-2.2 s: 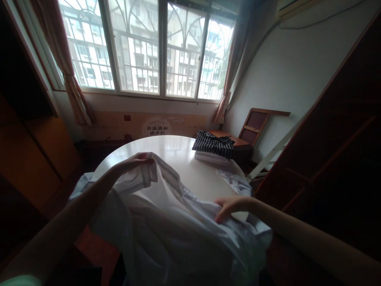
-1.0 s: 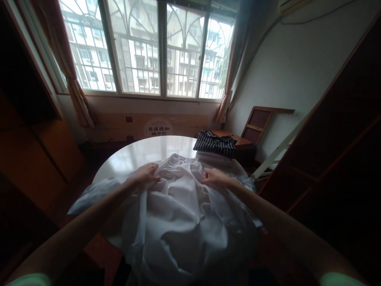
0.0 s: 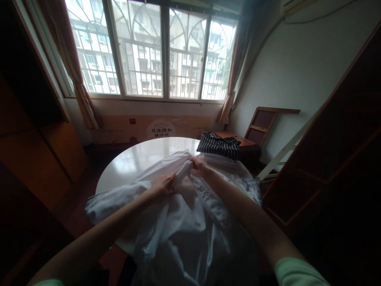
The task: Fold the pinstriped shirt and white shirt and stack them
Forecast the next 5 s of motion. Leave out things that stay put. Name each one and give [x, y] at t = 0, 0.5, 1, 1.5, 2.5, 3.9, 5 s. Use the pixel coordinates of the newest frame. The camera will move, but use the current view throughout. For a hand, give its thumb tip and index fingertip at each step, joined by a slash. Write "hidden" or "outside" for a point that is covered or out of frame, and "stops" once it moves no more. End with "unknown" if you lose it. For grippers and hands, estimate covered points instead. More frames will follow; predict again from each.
white button-up shirt: [185, 214] [184, 215] [189, 211] [198, 215] [185, 217] [188, 211] [188, 212]
left hand: [175, 190]/[176, 180] [135, 196]/[135, 197] [163, 202]/[154, 207] [183, 211]/[183, 216] [148, 178]/[138, 184] [186, 169]/[186, 169] [187, 168]/[187, 167]

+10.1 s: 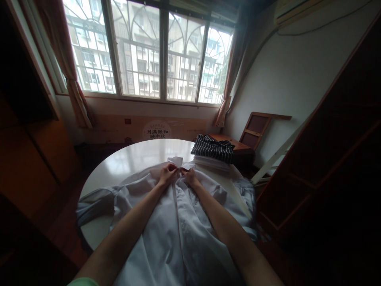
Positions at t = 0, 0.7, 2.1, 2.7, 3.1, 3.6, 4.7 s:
left hand: [178, 168]/[176, 168] [165, 165]/[164, 167] [174, 183]/[171, 183] [179, 176]/[175, 177] [180, 178]/[176, 179] stops
right hand: [180, 170]/[180, 174] [195, 171]/[196, 172] [183, 176]/[184, 180] [179, 176]/[180, 176] [178, 177]/[184, 182] [180, 176]/[182, 177] [182, 176]/[180, 180]

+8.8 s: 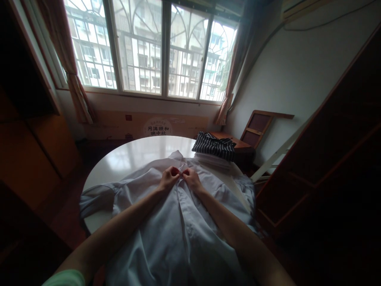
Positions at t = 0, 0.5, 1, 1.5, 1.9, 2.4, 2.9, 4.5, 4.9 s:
white button-up shirt: [182, 217] [181, 216] [181, 216] [182, 217] [182, 217] [182, 217] [180, 215] [168, 198] [172, 207]
right hand: [182, 175]/[182, 175] [181, 172]/[182, 174] [183, 172]/[182, 173] [183, 172]/[182, 173] [183, 174]/[181, 174] [182, 172]/[181, 173] [191, 165]/[189, 164] [228, 153]/[229, 151] [199, 195]/[206, 191]

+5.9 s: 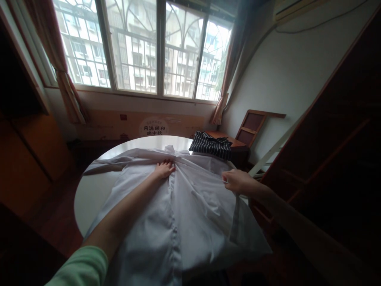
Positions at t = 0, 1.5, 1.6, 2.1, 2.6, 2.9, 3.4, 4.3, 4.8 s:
left hand: [175, 167]/[173, 162] [171, 178]/[168, 176] [172, 178]/[169, 176] [174, 175]/[172, 175] stops
right hand: [227, 185]/[225, 185] [207, 173]/[206, 169] [202, 167]/[202, 167] [187, 180]/[186, 176] [178, 168]/[179, 169] [175, 174]/[178, 174] [176, 173]/[177, 175] [178, 171]/[176, 174] [174, 173]/[174, 175]

